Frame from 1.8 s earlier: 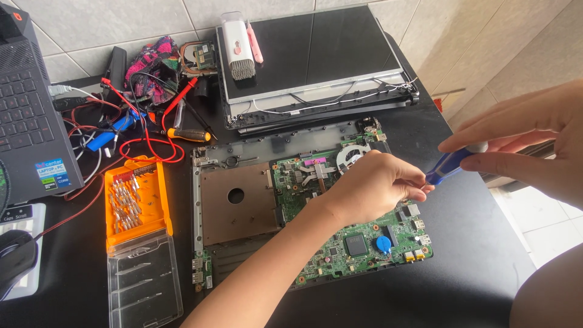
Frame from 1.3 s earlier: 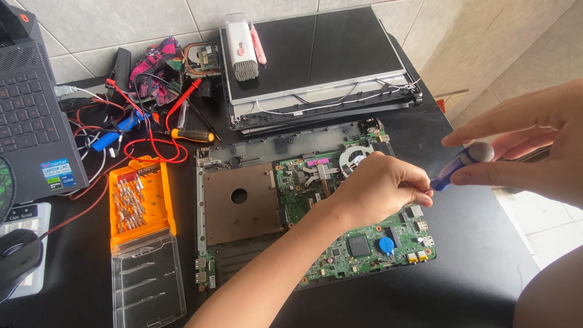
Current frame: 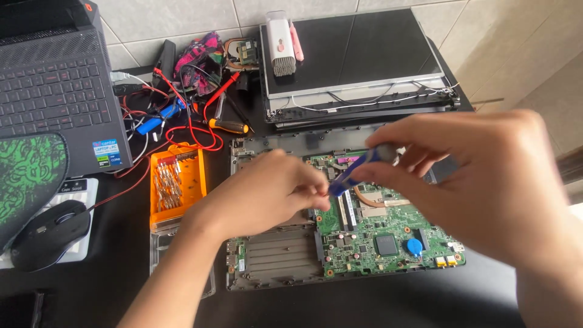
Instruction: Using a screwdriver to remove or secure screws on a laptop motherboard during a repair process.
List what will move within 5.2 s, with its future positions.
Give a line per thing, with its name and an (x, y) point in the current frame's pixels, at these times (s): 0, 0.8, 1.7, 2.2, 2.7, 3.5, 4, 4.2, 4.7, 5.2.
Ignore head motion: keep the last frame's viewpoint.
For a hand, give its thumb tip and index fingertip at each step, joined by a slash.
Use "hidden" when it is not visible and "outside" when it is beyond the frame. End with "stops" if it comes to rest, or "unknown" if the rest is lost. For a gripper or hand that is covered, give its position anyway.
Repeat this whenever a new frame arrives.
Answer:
blue and grey screwdriver: (353, 173) (319, 201) (464, 220) (449, 243) (443, 246) (434, 252) (456, 255) (459, 256) (446, 254) (454, 262)
left hand: (330, 196)/(314, 220) (295, 215)/(296, 221) (418, 246)/(432, 265) (418, 255)/(420, 280) (414, 254)/(418, 278) (415, 262)/(415, 280) (408, 259)/(416, 277) (420, 271)/(416, 277) (423, 272)/(402, 276) (432, 282)/(416, 272)
right hand: (355, 174)/(375, 153) (323, 215)/(331, 187) (410, 233)/(450, 220) (405, 244)/(435, 229) (401, 246)/(437, 236) (407, 254)/(437, 252) (420, 259)/(430, 266) (422, 260)/(430, 267) (426, 277)/(407, 237) (468, 288)/(438, 240)

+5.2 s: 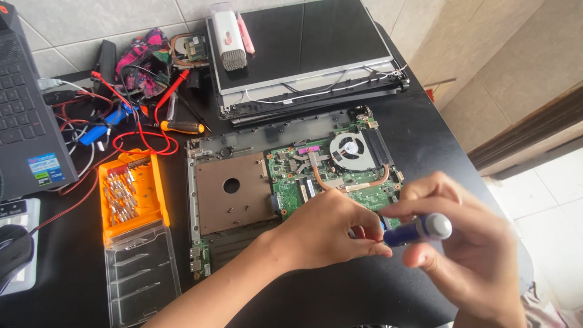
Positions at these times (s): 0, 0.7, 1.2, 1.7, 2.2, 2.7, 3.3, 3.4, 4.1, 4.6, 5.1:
blue and grey screwdriver: (405, 234) (394, 226) (392, 219) (396, 223) (399, 223) (397, 222) (394, 219) stops
left hand: (390, 257)/(377, 249) (383, 251)/(388, 250) (389, 260)/(369, 252) (381, 247)/(377, 249) (385, 258)/(377, 249) (378, 247)/(378, 255) (386, 251)/(381, 250) (388, 257)/(374, 249) (374, 245)/(374, 248) (383, 251)/(356, 243) (377, 246)/(381, 251)
right hand: (410, 256)/(387, 215) (388, 255)/(379, 185) (386, 236)/(379, 185) (392, 241)/(378, 167) (393, 239)/(383, 177) (397, 239)/(388, 154) (374, 241)/(377, 180) (376, 238)/(379, 180) (381, 229)/(381, 180) (372, 233)/(371, 197) (375, 236)/(377, 175)

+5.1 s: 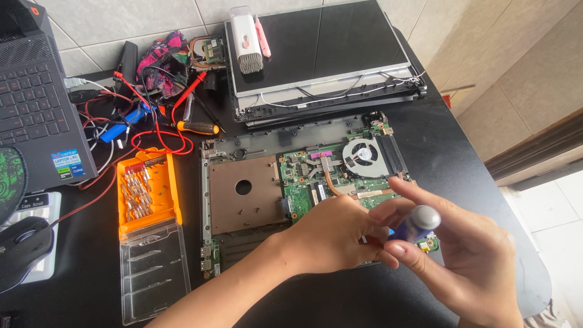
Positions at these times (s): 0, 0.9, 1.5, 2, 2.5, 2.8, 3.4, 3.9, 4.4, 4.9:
blue and grey screwdriver: (407, 229) (402, 222) (408, 221) (408, 223) (361, 236) (348, 234) (344, 239) (350, 234) (372, 223) (492, 218)
left hand: (390, 256)/(393, 261) (393, 259)/(411, 230) (391, 250)/(394, 263) (385, 265)/(384, 258) (306, 238)/(305, 233) (256, 238)/(246, 200) (267, 235)/(262, 224) (261, 224)/(258, 220) (260, 225)/(262, 210) (387, 246)/(401, 243)
right hand: (389, 246)/(393, 183) (390, 240)/(391, 191) (384, 246)/(386, 190) (391, 248)/(394, 193) (349, 251)/(357, 226) (340, 248)/(346, 225) (332, 256)/(339, 228) (336, 246)/(342, 223) (364, 236)/(373, 190) (495, 225)/(535, 145)

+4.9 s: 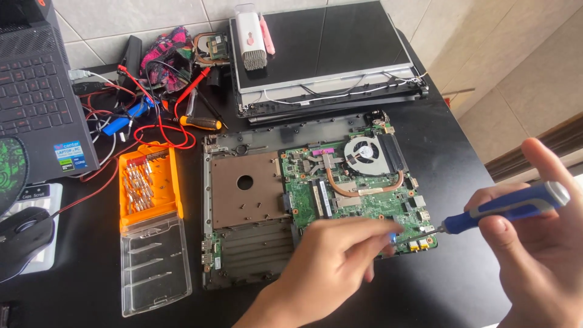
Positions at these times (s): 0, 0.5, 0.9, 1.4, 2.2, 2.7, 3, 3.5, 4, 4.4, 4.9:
blue and grey screwdriver: (487, 211) (507, 210) (482, 211) (480, 211) (483, 216) (486, 214) (487, 212) (481, 221) (498, 232) (489, 221) (494, 224)
left hand: (385, 238)/(400, 235) (438, 226)/(469, 230) (425, 231)/(460, 240) (422, 228)/(456, 238) (423, 231)/(458, 243) (420, 231)/(459, 242) (421, 232)/(455, 242) (443, 235)/(455, 240) (450, 237)/(457, 243) (465, 244)/(447, 238) (463, 240)/(462, 240)
right hand: (490, 217)/(530, 141) (491, 209)/(537, 160) (502, 210)/(508, 178) (494, 208)/(501, 187) (479, 212)/(513, 197) (480, 210)/(518, 200) (478, 210)/(519, 196) (517, 230)/(485, 205) (545, 256)/(509, 181) (508, 235)/(495, 185) (499, 242)/(504, 171)

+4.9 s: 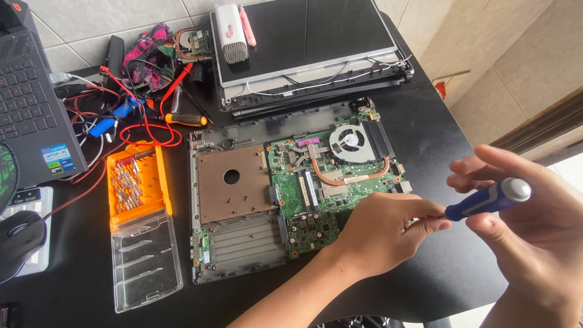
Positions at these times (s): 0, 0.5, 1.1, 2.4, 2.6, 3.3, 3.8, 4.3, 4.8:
blue and grey screwdriver: (475, 204) (466, 197) (471, 197) (463, 194) (462, 190) (457, 196) (470, 197) (461, 195) (478, 194)
left hand: (447, 222)/(447, 222) (446, 222)/(435, 223) (443, 218)/(435, 224) (431, 216)/(431, 220) (434, 216)/(446, 218) (445, 229)/(431, 225) (432, 220)/(444, 215) (418, 219)/(439, 215) (435, 211)/(442, 208)
right hand: (478, 221)/(484, 150) (453, 207)/(467, 160) (467, 208)/(488, 139) (468, 201)/(467, 162) (480, 197)/(477, 146) (452, 209)/(461, 169) (467, 207)/(469, 152) (456, 208)/(463, 163) (486, 206)/(487, 168)

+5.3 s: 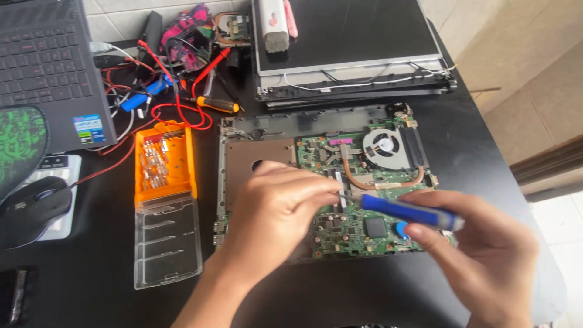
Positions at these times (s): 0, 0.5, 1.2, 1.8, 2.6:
blue and grey screwdriver: (396, 209) (345, 213) (358, 207) (381, 199) (447, 119)
left hand: (337, 199)/(338, 191) (275, 204)/(280, 194) (249, 196)/(257, 192) (247, 195)/(257, 193) (291, 146)/(300, 135)
right hand: (405, 227)/(416, 202) (354, 228)/(358, 206) (368, 222)/(375, 199) (394, 215)/(406, 190) (460, 129)/(488, 80)

